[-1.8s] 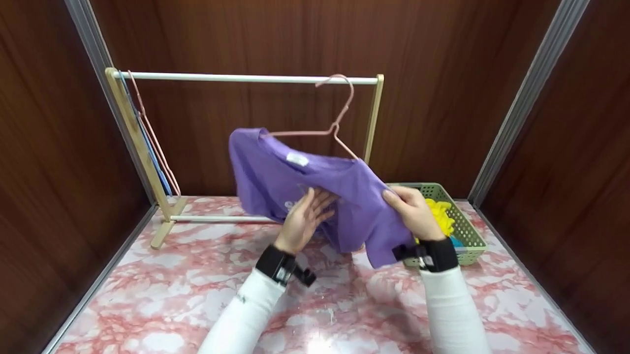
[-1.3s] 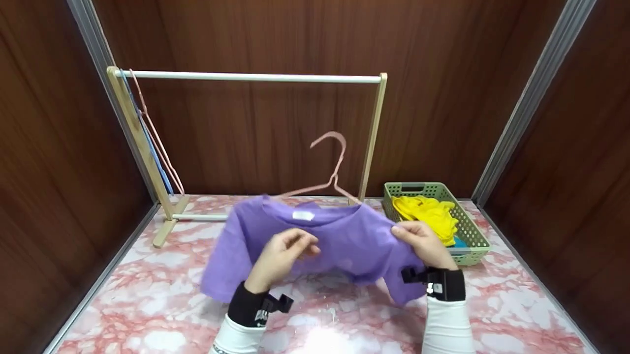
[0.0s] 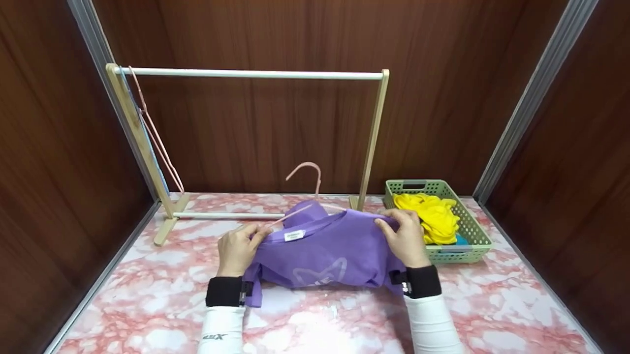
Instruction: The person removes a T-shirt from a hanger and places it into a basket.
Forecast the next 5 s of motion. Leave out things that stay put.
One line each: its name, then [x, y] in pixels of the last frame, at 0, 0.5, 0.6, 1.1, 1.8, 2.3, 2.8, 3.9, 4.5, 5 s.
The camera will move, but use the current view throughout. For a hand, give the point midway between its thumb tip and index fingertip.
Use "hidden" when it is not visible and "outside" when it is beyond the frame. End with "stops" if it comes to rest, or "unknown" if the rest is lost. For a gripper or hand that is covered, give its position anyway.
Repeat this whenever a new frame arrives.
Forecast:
purple T-shirt: [323, 252] [317, 261] [318, 261] [316, 257] [314, 253] [314, 257] [312, 257] stops
pink plastic hanger: [316, 206] [331, 233] [331, 235] [332, 233] [357, 196] [417, 192] [408, 206] [379, 219] [372, 223] [317, 199]
left hand: [268, 233] [288, 241] [287, 240] [262, 227] [282, 240] [278, 241] [277, 239] [339, 255] [324, 250] [287, 233]
right hand: [381, 215] [344, 226] [341, 231] [350, 227] [390, 208] [437, 210] [429, 219] [379, 229] [362, 227] [341, 224]

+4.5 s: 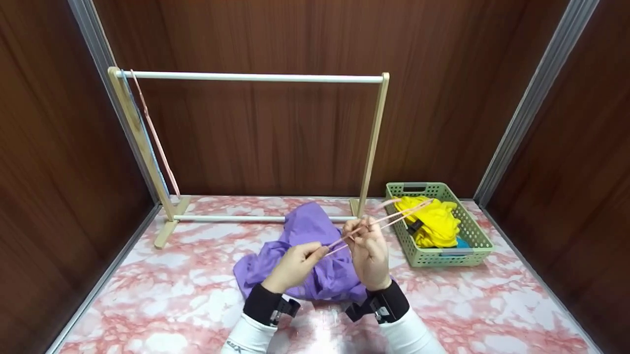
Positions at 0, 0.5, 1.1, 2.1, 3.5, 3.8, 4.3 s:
pink plastic hanger: [372, 226] [317, 202] [259, 183] [189, 126] [155, 123] [154, 122] hidden
left hand: [324, 253] [287, 236] [244, 222] [207, 142] [179, 152] [170, 147] unknown
right hand: [362, 230] [341, 227] [323, 241] [310, 253] [315, 265] [331, 247] unknown

